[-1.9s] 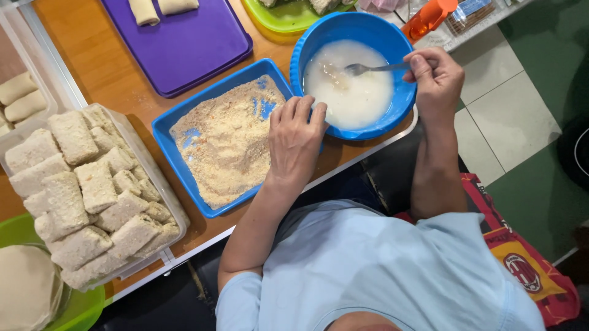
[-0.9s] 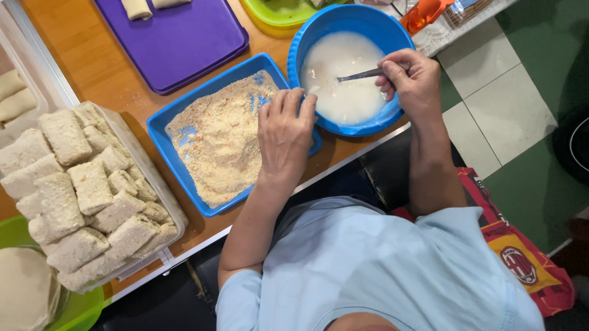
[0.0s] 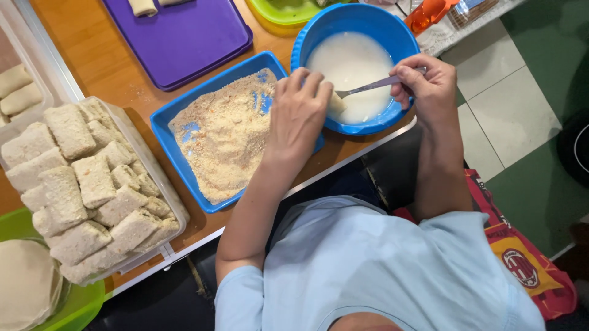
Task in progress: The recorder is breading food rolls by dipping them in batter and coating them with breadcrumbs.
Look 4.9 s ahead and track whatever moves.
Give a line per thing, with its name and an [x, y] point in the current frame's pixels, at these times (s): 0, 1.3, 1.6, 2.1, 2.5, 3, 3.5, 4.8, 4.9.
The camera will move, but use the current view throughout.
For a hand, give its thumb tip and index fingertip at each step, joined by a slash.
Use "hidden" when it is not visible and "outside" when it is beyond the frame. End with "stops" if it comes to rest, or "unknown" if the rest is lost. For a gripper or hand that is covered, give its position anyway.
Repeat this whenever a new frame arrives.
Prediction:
metal fork: [370, 86] [393, 69] [386, 73] [378, 92] [370, 92] [397, 70] [371, 73] [410, 82] [403, 87]
pale wrapped food roll: [334, 102] [339, 107] [339, 107] [341, 114] [338, 112] [334, 108] [336, 103] [353, 107] [354, 107]
left hand: [320, 98]/[326, 85] [323, 96]/[326, 91] [317, 99]/[324, 90] [310, 106]/[322, 90] [313, 96]/[319, 86] [307, 99]/[316, 88] [310, 90]/[313, 85] [304, 96]/[310, 88] [304, 95]/[310, 87]
right hand: [402, 67]/[395, 70] [431, 55]/[423, 58] [416, 55]/[410, 59] [407, 75]/[398, 78] [408, 76]/[399, 77] [427, 55]/[418, 57] [393, 46]/[388, 52] [435, 58]/[428, 61] [427, 62]/[420, 66]

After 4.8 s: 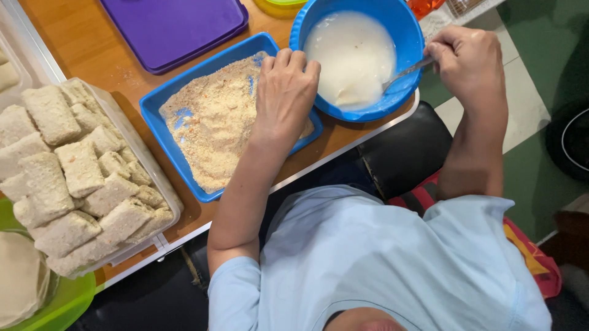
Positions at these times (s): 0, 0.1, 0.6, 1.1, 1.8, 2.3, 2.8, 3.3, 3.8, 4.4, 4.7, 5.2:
metal fork: [410, 70] [402, 74] [377, 58] [392, 58] [359, 53] [360, 70] [358, 76] [350, 85] [366, 72] [371, 71] stops
pale wrapped food roll: [352, 94] [352, 94] [337, 69] [333, 64] [322, 56] [322, 69] [324, 74] [322, 75] [324, 80] [328, 82] stops
right hand: [436, 45]/[429, 48] [428, 49]/[420, 53] [404, 40]/[397, 45] [421, 43]/[413, 47] [385, 37]/[379, 41] [385, 56]/[379, 60] [383, 66]/[377, 69] [369, 82]/[366, 79] [401, 53]/[393, 57] [407, 48]/[400, 57] [408, 45]/[400, 56] [413, 42]/[404, 53]

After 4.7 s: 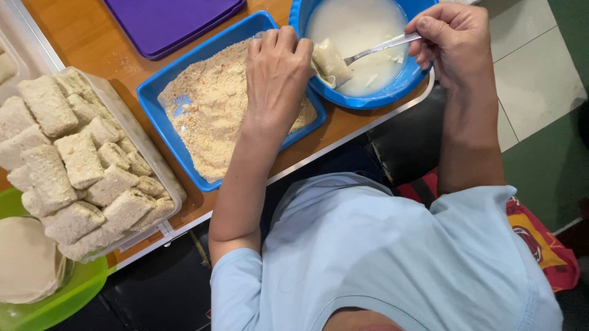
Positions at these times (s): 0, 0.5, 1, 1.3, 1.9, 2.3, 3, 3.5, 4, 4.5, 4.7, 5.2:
metal fork: [380, 47] [382, 44] [404, 32] [415, 28] [432, 3] [434, 6] [419, 19] [412, 22] [406, 26] [401, 28] [385, 35] [395, 48]
pale wrapped food roll: [330, 63] [331, 60] [349, 42] [356, 37] [368, 14] [368, 18] [359, 22] [357, 15] [356, 10] [353, 6] [354, 8] [370, 23]
left hand: [308, 67]/[302, 53] [309, 71]/[302, 52] [312, 59]/[315, 27] [313, 47]/[316, 15] [351, 37]/outside [354, 21]/[346, 33] [345, 19]/[338, 17] [358, 20]/[353, 13] [350, 7]/outside [347, 2]/outside [356, 12]/outside [371, 24]/[370, 7]
right hand: [422, 15]/[413, 29] [428, 12]/[417, 26] [458, 6]/[445, 18] outside/[459, 13] outside/[505, 2] outside/[500, 1] [479, 2]/[459, 8] unknown

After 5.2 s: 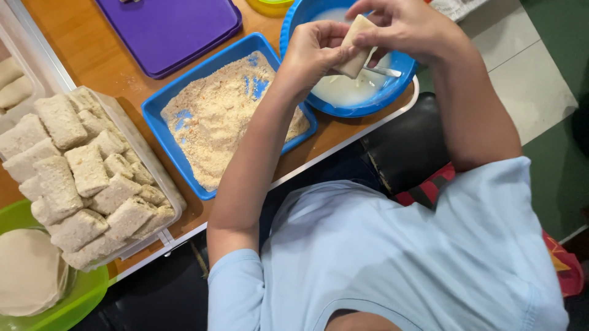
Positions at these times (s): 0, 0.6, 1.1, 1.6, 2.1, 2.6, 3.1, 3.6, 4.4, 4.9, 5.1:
pale wrapped food roll: [355, 46] [364, 33] [372, 43] [371, 36] [377, 37] [377, 35] [247, 112] [241, 121] [239, 130] [229, 129] [230, 131]
left hand: [356, 47]/[355, 31] [355, 44]/[352, 33] [368, 50]/[366, 36] [369, 47]/[362, 15] [374, 51]/[367, 31] [368, 46]/[363, 27] [246, 123]/[237, 109] [233, 134]/[221, 122] [243, 170]/[230, 156] [219, 141]/[211, 119] [222, 154]/[214, 126]
right hand: [358, 34]/[351, 22] [367, 21]/[367, 15] [377, 30]/[375, 22] [375, 28]/[375, 16] [379, 30]/[384, 18] [380, 28]/[382, 17] [248, 109]/[246, 95] [251, 115]/[240, 97] [279, 139]/[270, 132] [236, 119]/[223, 110] [251, 130]/[228, 117]

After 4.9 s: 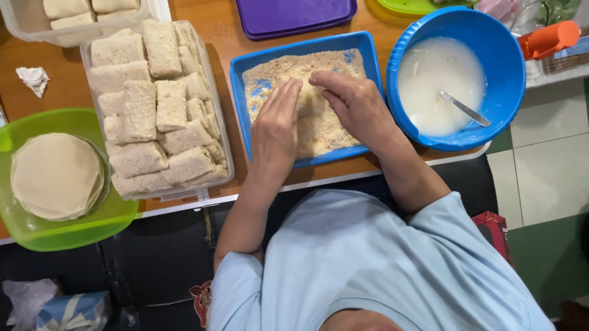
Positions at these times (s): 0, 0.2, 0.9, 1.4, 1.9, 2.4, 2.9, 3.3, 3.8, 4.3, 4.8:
pale wrapped food roll: [307, 99] [304, 102] [301, 107] [301, 107] [298, 105] [299, 97] [285, 60] [294, 74] [291, 96] [297, 90] [297, 90]
left hand: [291, 108]/[295, 83] [285, 120]/[291, 91] [298, 157]/[282, 129] [291, 131]/[286, 118] [279, 128]/[285, 99] [267, 98]/[257, 70] [276, 67]/[274, 45] [270, 83]/[278, 53] [270, 114]/[267, 79] [291, 132]/[266, 93] [274, 127]/[267, 108]
right hand: [320, 93]/[314, 80] [323, 109]/[309, 88] [318, 153]/[317, 126] [309, 125]/[303, 116] [309, 119]/[298, 95] [314, 79]/[313, 58] [284, 65]/[285, 46] [290, 79]/[288, 61] [297, 119]/[281, 94] [305, 128]/[310, 76] [339, 107]/[335, 99]

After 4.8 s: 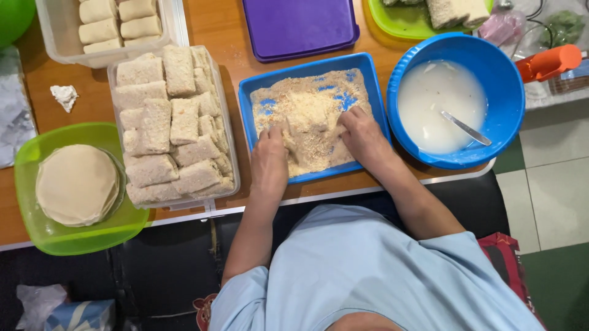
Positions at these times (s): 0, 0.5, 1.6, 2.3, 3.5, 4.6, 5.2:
left hand: [283, 148]/[277, 131] [289, 140]/[286, 113] [293, 143]/[290, 118] [294, 154]/[283, 133] [310, 141]/[297, 114] [300, 140]/[292, 111] [293, 152]/[287, 125]
right hand: [344, 130]/[341, 123] [308, 140]/[302, 113] [305, 149]/[301, 115] [334, 137]/[333, 120] [322, 139]/[325, 99] [319, 135]/[308, 113] [318, 157]/[306, 148]

